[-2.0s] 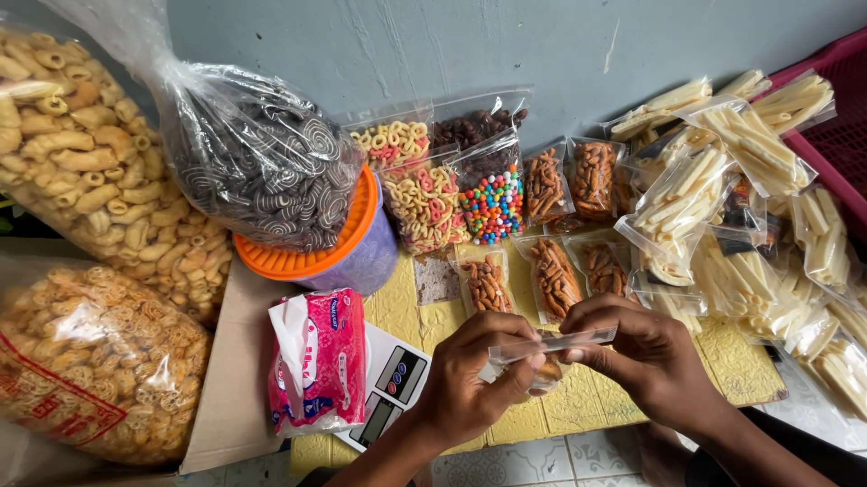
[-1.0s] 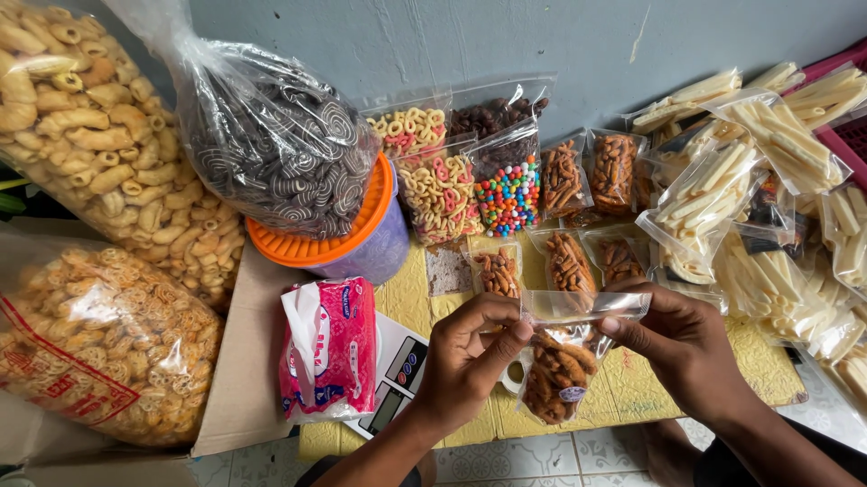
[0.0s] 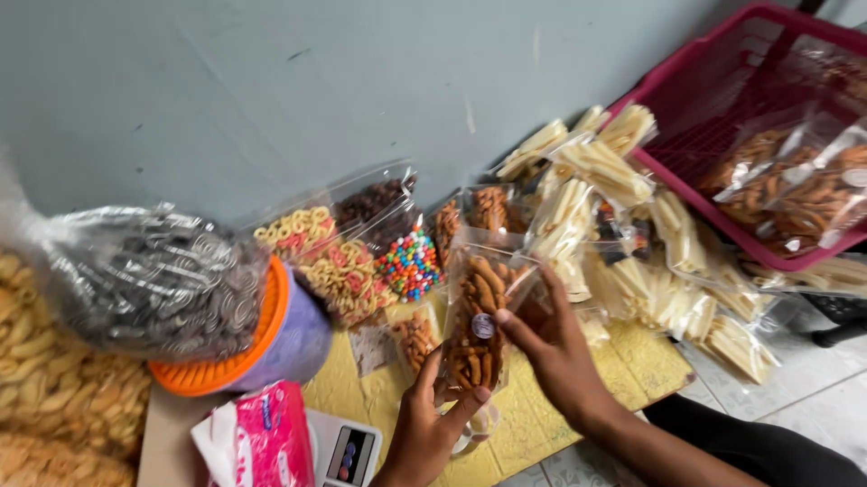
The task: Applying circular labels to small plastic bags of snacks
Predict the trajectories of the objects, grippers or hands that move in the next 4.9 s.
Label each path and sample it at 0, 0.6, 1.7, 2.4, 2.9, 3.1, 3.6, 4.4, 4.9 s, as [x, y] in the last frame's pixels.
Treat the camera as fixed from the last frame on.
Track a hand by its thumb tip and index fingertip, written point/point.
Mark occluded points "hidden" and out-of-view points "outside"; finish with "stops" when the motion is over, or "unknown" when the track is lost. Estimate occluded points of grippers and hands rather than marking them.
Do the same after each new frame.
small clear bag of brown snack sticks: [480, 318] [635, 171] [683, 145] stops
roll of round labels: [467, 433] [467, 433] [467, 433] [467, 433] [467, 433] [467, 433] [460, 439] [460, 435] [447, 445]
left hand: [483, 390]/[456, 342] [633, 231]/[589, 193] [674, 171]/[652, 137] [603, 193]/[609, 159] [452, 382]/[457, 369] [448, 438]/[447, 405] [423, 434]/[441, 416] [428, 416]/[439, 391] [403, 396]/[402, 379]
right hand: [502, 317]/[527, 257] [653, 198]/[707, 155] [730, 169]/[714, 167] [611, 189]/[601, 167] [479, 332]/[469, 331] [475, 397]/[460, 387] [470, 420]/[483, 422] [476, 406]/[471, 404] [436, 428]/[432, 419]

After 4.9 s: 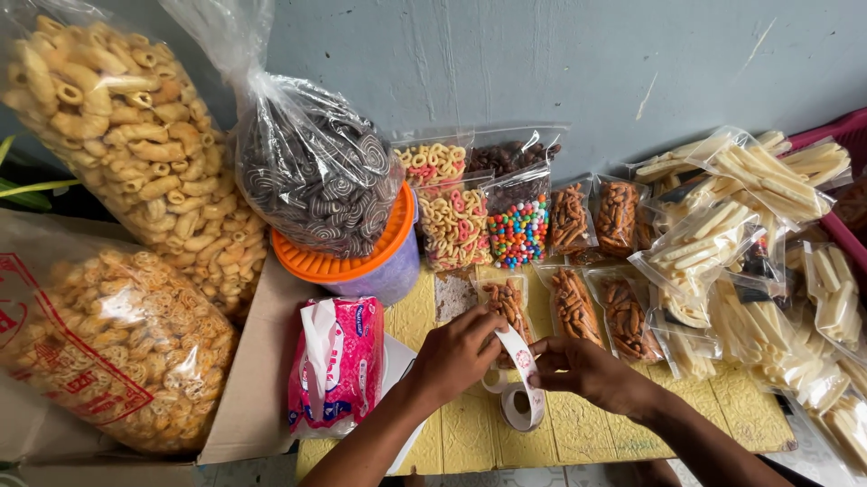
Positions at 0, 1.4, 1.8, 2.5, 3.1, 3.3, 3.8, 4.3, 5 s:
round white and red label: [523, 358] hidden [533, 375] [528, 364] [524, 355] [528, 350] [535, 331] [538, 328] [545, 325]
left hand: [497, 343]/[502, 327] [534, 363]/[534, 353] [527, 362]/[527, 360] [519, 376]/[542, 376] [517, 354]/[529, 340] [521, 357]/[530, 331] [511, 325]/[501, 295] [513, 341]/[478, 284] [530, 347]/[493, 290]
right hand: [526, 383]/[521, 373] [537, 372]/[536, 367] [538, 379]/[532, 370] [545, 387]/[530, 387] [545, 365]/[531, 357] [534, 352]/[527, 345] [541, 332]/[540, 327] [542, 334]/[540, 320] [558, 328]/[557, 320]

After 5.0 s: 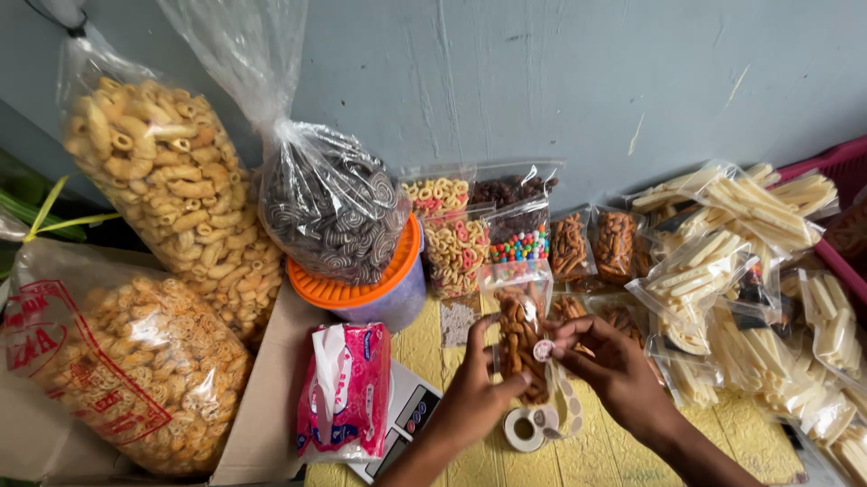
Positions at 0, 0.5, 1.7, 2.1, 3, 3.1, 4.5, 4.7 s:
small clear bag of brown snack sticks: [522, 338] [545, 380] [523, 389] stops
round white and red label: [543, 350] [562, 394] [548, 410] [549, 410] [547, 412] [547, 412] hidden hidden
left hand: [529, 372]/[494, 317] [555, 416]/[537, 345] [550, 420]/[515, 354] [546, 421]/[512, 358] [543, 419]/[512, 366] [543, 417]/[512, 362] [547, 417]/[503, 369] [550, 424]/[508, 369]
right hand: [556, 353]/[554, 346] [575, 392]/[576, 380] [563, 416]/[558, 389] [560, 418]/[561, 390] [560, 423]/[561, 396] [560, 422]/[559, 397] [558, 417]/[561, 389] [557, 419]/[568, 372]

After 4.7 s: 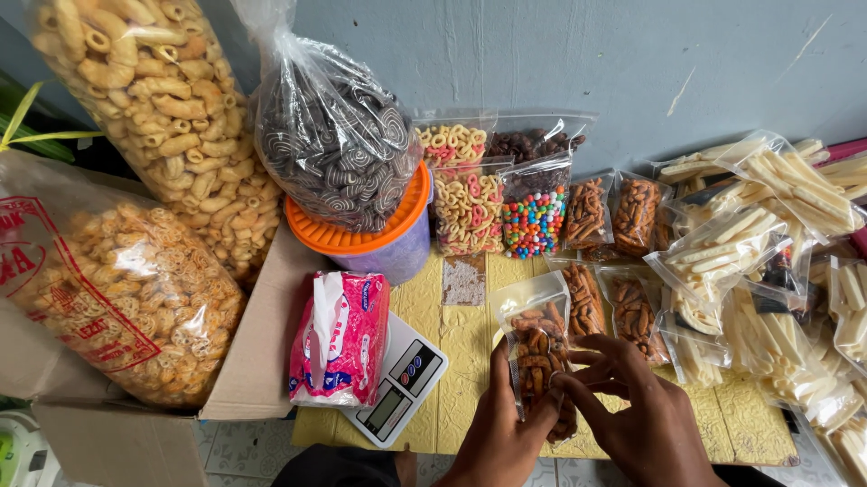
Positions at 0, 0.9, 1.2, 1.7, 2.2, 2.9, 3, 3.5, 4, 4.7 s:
small clear bag of brown snack sticks: [538, 357] [544, 368] [553, 366] [549, 369] [554, 368] [549, 369] [547, 369] [549, 369] [554, 357] [546, 334]
left hand: [554, 395]/[514, 335] [545, 386]/[534, 331] [564, 400]/[539, 328] [556, 401]/[545, 335] [573, 421]/[533, 335] [558, 405]/[535, 334] [557, 407]/[537, 335] [559, 406]/[537, 337] [562, 389]/[546, 324] [546, 354]/[551, 312]
right hand: [561, 390]/[578, 344] [579, 391]/[580, 332] [579, 379]/[587, 338] [580, 388]/[581, 330] [572, 391]/[587, 340] [570, 400]/[576, 331] [581, 395]/[578, 334] [578, 393]/[578, 335] [575, 391]/[587, 327] [556, 348]/[582, 317]

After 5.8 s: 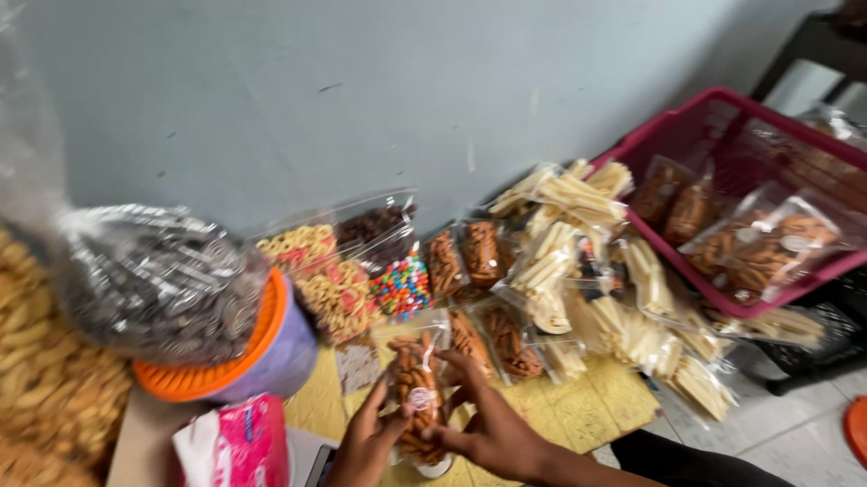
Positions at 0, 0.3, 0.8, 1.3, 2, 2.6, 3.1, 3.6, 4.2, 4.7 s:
small clear bag of brown snack sticks: [417, 386] [425, 346] [584, 220] [644, 219] [654, 199] [650, 189] stops
round white and red label: [420, 398] [463, 356] [683, 202] [700, 194] [716, 186] hidden hidden hidden hidden hidden
left hand: [411, 405]/[400, 357] [427, 375]/[398, 350] [600, 242]/[558, 222] [626, 248]/[631, 222] [655, 226]/[642, 202] [651, 229]/[652, 199] [477, 333]/[475, 292] [414, 420]/[415, 396] [424, 408]/[420, 371] [397, 379]/[402, 357]
right hand: [423, 433]/[433, 354] [442, 392]/[454, 326] [605, 243]/[623, 222] [667, 243]/[672, 228] [679, 229]/[672, 223] [645, 230]/[645, 220] [485, 331]/[474, 305] [451, 386]/[449, 321] [441, 385]/[447, 382] [410, 391]/[407, 377]

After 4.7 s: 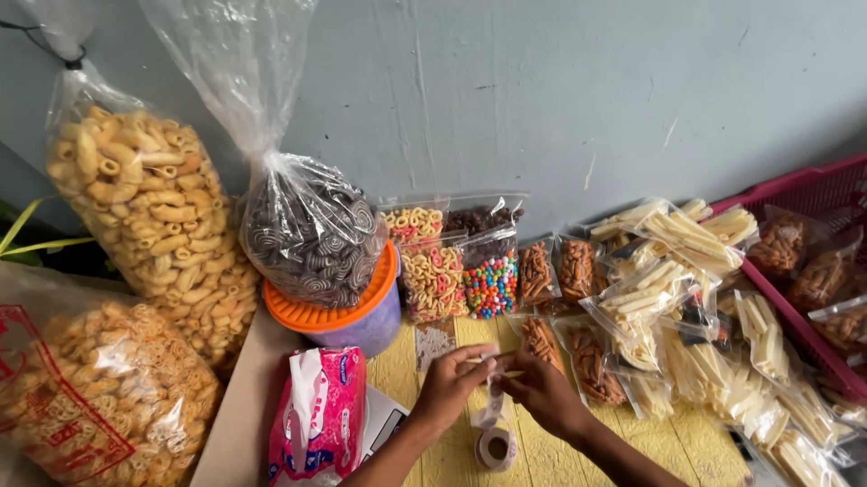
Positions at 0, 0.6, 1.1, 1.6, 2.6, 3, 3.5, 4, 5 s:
round white and red label: hidden [493, 363] [503, 378] [498, 382] [503, 415] [502, 416] [495, 401] [488, 388] [506, 390]
left hand: [494, 362]/[496, 344] [478, 360]/[474, 330] [506, 389]/[503, 362] [492, 389]/[501, 364] [492, 402]/[506, 392] [493, 408]/[508, 405] [488, 395]/[491, 390] [486, 389]/[486, 383] [497, 389]/[501, 370]
right hand: [495, 379]/[492, 366] [506, 384]/[499, 379] [510, 389]/[496, 381] [506, 394]/[493, 390] [519, 408]/[510, 421] [519, 406]/[508, 418] [509, 400]/[498, 400] [504, 403]/[495, 397] [514, 390]/[512, 389]

